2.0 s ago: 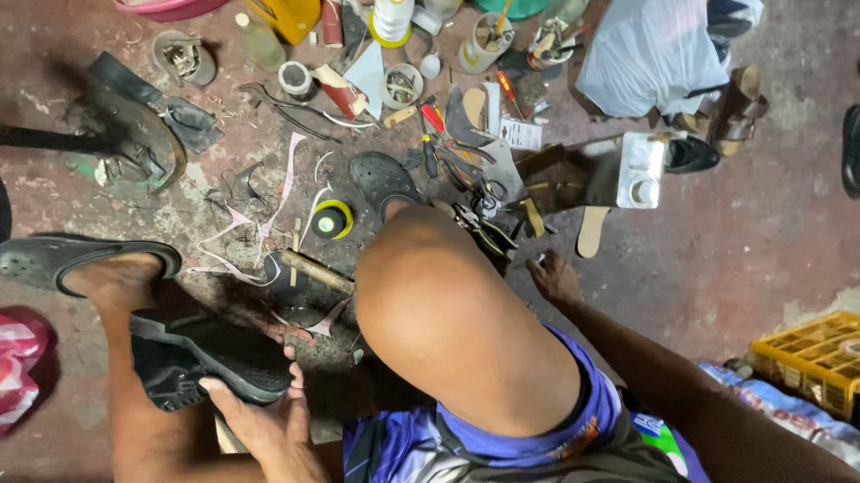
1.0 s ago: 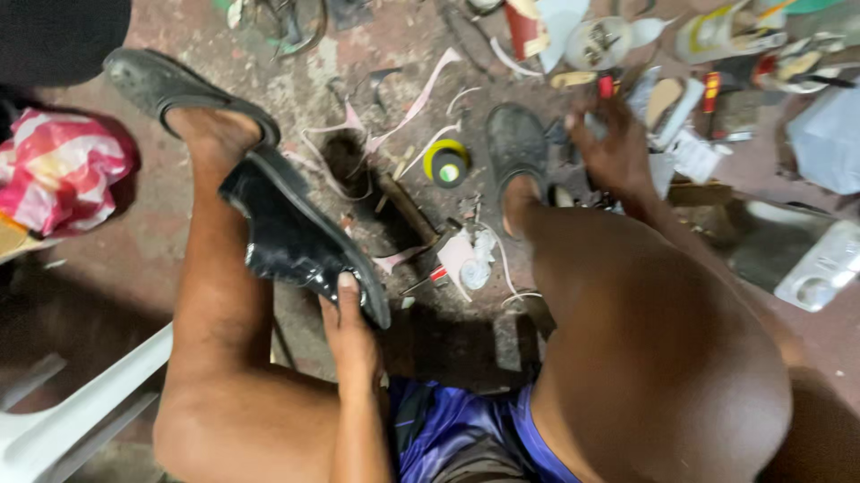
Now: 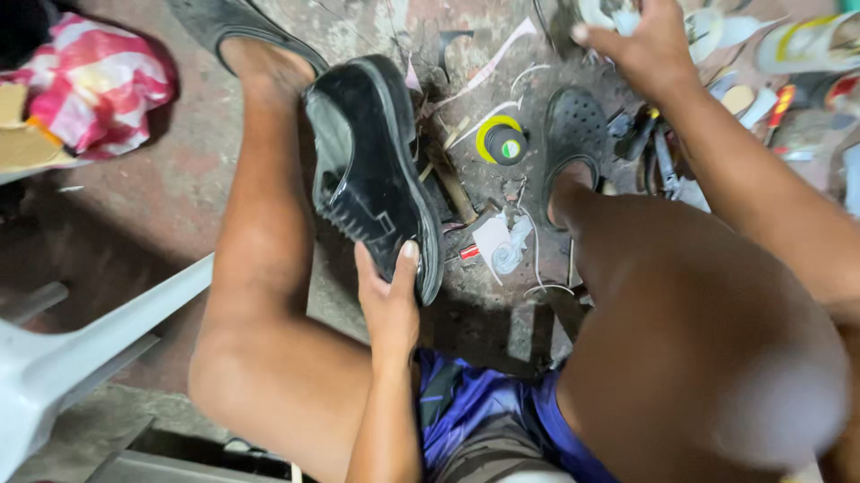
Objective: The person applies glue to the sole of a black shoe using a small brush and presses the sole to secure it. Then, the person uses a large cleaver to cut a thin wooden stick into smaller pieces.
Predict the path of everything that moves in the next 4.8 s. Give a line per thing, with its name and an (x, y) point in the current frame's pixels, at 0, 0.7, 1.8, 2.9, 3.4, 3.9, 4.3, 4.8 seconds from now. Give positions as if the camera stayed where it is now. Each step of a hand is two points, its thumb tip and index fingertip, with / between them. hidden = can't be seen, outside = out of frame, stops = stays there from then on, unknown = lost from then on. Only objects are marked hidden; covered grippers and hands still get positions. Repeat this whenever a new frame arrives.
black leather lace-up shoe: (372, 174) (445, 380) (322, 368) (290, 374) (268, 369) (297, 369) (275, 370) (273, 370)
small glue jar: (605, 19) (821, 276) outside (491, 467) (488, 454) (496, 447) (492, 432) (487, 416)
white jar lid: (611, 9) outside (511, 452) (493, 409) (493, 391) (499, 380) (469, 414) (747, 102)
left hand: (409, 245)/(382, 222) outside/(424, 379) (411, 482)/(295, 406) (368, 478)/(312, 411) (357, 477)/(294, 409) (379, 480)/(310, 413) outside/(308, 412) (345, 481)/(308, 415)
right hand: (587, 32)/outside (798, 317)/(829, 238) outside/(522, 441) (513, 457)/(496, 409) (497, 440)/(503, 380) (499, 436)/(512, 380) outside (707, 114)/(736, 72)

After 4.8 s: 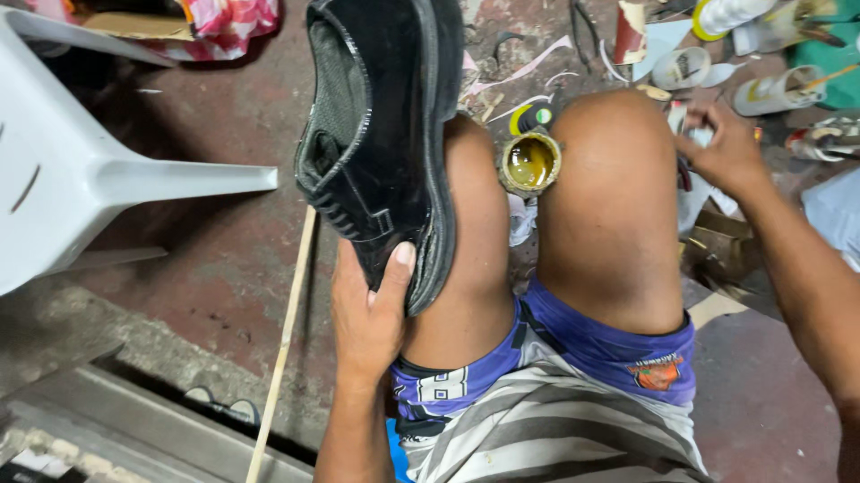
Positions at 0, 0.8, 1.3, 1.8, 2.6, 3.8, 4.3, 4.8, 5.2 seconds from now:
black leather lace-up shoe: (383, 141) (393, 135) (390, 137) (393, 146) (405, 133) (405, 138) (407, 147) (405, 149) (400, 154)
pale tapered glue applicator: hidden (815, 91) (610, 166) (559, 135) hidden (477, 211) (498, 187) (475, 217) (461, 240)
left hand: (404, 246)/(381, 207) (415, 243)/(373, 205) (416, 254)/(374, 209) (409, 252)/(383, 210) (409, 240)/(384, 206) (423, 232)/(359, 185) (420, 229)/(369, 186) (419, 225)/(373, 188) (417, 223)/(374, 185)
right hand: (669, 136)/(687, 112) (820, 98)/(832, 87) (621, 184)/(619, 149) (578, 140)/(571, 122) unknown

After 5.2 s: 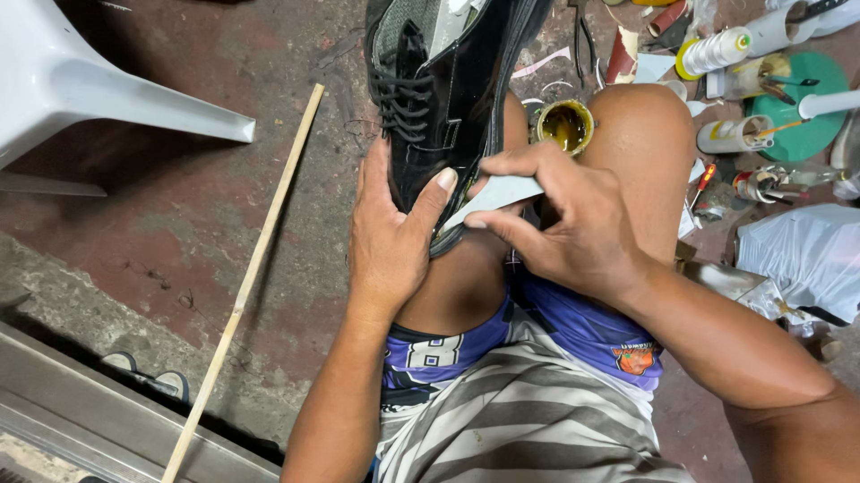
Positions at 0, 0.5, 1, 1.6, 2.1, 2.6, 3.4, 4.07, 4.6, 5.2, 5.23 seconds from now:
black leather lace-up shoe: (443, 105) (442, 105) (451, 110) (458, 109) (430, 84) (441, 76) (474, 90) (475, 92) (468, 95) (475, 98) (478, 98)
pale tapered glue applicator: (497, 196) (531, 156) (536, 169) (522, 189) (748, 107) (803, 130) outside (518, 165) (519, 165) (512, 170) (510, 175)
left hand: (447, 176)/(402, 133) (447, 181)/(404, 136) (452, 181)/(403, 131) (460, 184)/(389, 128) (437, 189)/(412, 153) (448, 192)/(411, 142) (454, 188)/(400, 130) (459, 176)/(401, 114) (457, 174)/(399, 117) (465, 182)/(400, 114) (466, 181)/(400, 113)
right hand: (476, 213)/(495, 161) (505, 178)/(542, 122) (501, 189)/(540, 137) (501, 200)/(524, 149) (720, 112)/(765, 75) (587, 144)/(590, 124) (857, 109)/(831, 70) (527, 174)/(506, 135) (524, 174)/(510, 138) (537, 187)/(508, 139) (533, 194)/(500, 148)

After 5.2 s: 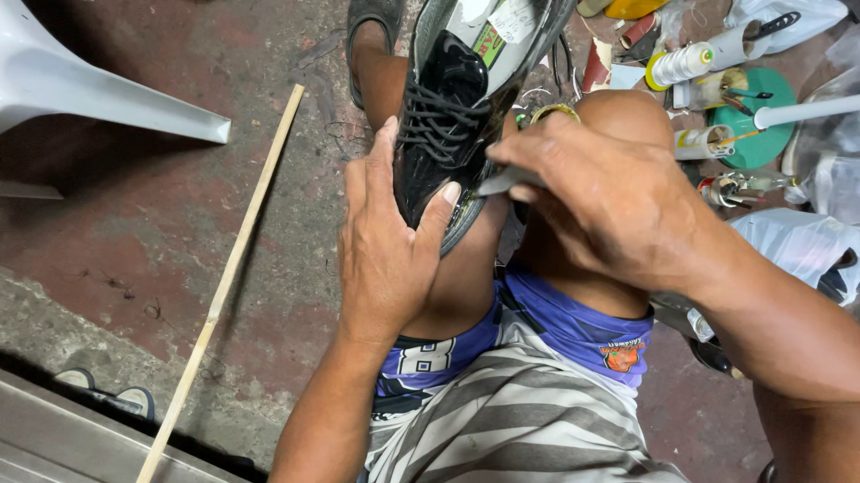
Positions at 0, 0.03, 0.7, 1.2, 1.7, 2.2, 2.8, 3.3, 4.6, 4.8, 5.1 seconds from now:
black leather lace-up shoe: (464, 107) (467, 107) (466, 106) (460, 101) (457, 106) (443, 105) (445, 117) (467, 113) (417, 109) (412, 96) (378, 80)
pale tapered glue applicator: (503, 181) (500, 186) (500, 174) (499, 165) (521, 165) (668, 127) (774, 96) (557, 172) (629, 144) (571, 196) (506, 204)
left hand: (453, 191)/(387, 121) (453, 190)/(387, 120) (452, 192)/(386, 117) (450, 187)/(384, 119) (448, 192)/(389, 127) (439, 188)/(406, 145) (441, 199)/(382, 139) (453, 200)/(385, 124) (424, 182)/(402, 144) (415, 180)/(397, 134) (395, 169)/(385, 119)
right hand: (526, 198)/(500, 151) (522, 205)/(492, 159) (530, 223)/(474, 174) (546, 190)/(506, 132) (567, 178)/(557, 136) (663, 139)/(694, 93) (749, 129)/(732, 88) (559, 186)/(544, 133) (643, 143)/(633, 102) (580, 175)/(575, 156) (464, 214)/(470, 219)

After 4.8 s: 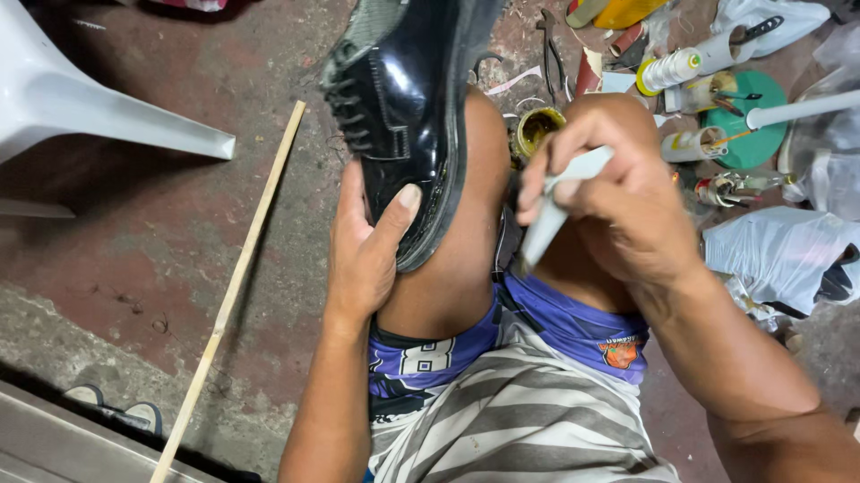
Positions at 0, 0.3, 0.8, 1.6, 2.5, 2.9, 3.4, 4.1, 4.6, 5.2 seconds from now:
black leather lace-up shoe: (410, 114) (379, 100) (374, 110) (387, 117) (443, 153) (458, 150) (470, 162) (474, 164) (468, 180) (473, 168)
pale tapered glue applicator: (558, 201) (499, 210) (482, 215) (555, 138) (544, 150) (547, 166) (558, 174) (556, 184) (618, 207) (586, 190)
left hand: (414, 190)/(397, 148) (395, 180)/(386, 135) (403, 180)/(384, 141) (388, 254)/(383, 179) (429, 178)/(389, 144) (470, 143)/(427, 165) (489, 136)/(447, 154) (499, 134)/(462, 141) (506, 183)/(493, 150) (484, 139)/(472, 123)
right hand: (564, 181)/(560, 165) (461, 221)/(466, 225) (441, 218)/(459, 219) (500, 160)/(489, 135) (481, 191)/(491, 72) (487, 201)/(505, 90) (503, 199)/(512, 100) (502, 203)/(513, 114) (559, 230)/(563, 128) (524, 195)/(537, 120)

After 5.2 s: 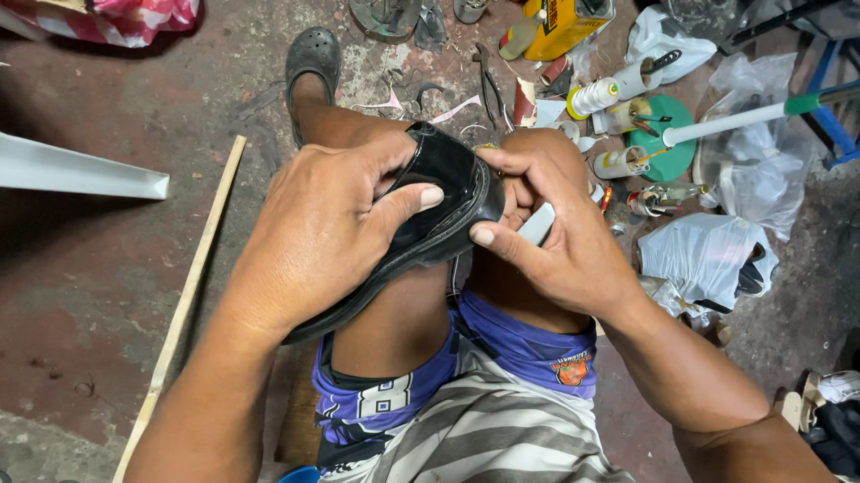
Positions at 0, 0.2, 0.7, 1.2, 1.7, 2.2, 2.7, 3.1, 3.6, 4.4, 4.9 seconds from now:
black leather lace-up shoe: (423, 215) (428, 204) (356, 240) (221, 238) hidden hidden hidden hidden hidden hidden (562, 471)
pale tapered glue applicator: (535, 225) (536, 233) (534, 268) (665, 207) (549, 323) hidden hidden hidden hidden (749, 439) outside
black leather lace-up shoe: hidden hidden hidden hidden (668, 362) (668, 362) (670, 356) (636, 366) (597, 384) (673, 324) (773, 279)
left hand: (432, 193)/(418, 174) (438, 217)/(418, 197) (377, 291)/(365, 257) (253, 267)/(224, 266) (367, 257)/(346, 248) (563, 247)/(547, 232) (578, 244)/(563, 232) (572, 243)/(558, 232) (564, 244)/(550, 236) (438, 261)/(417, 260) (721, 457)/(600, 255)
right hand: (477, 235)/(482, 158) (476, 246)/(479, 166) (478, 289)/(474, 203) (611, 197)/(621, 170) (541, 321)/(543, 316) (596, 387)/(597, 400) (631, 331)/(643, 326) (610, 368)/(621, 374) (567, 393)/(572, 403) (718, 408)/(713, 429) (825, 382)/(809, 372)

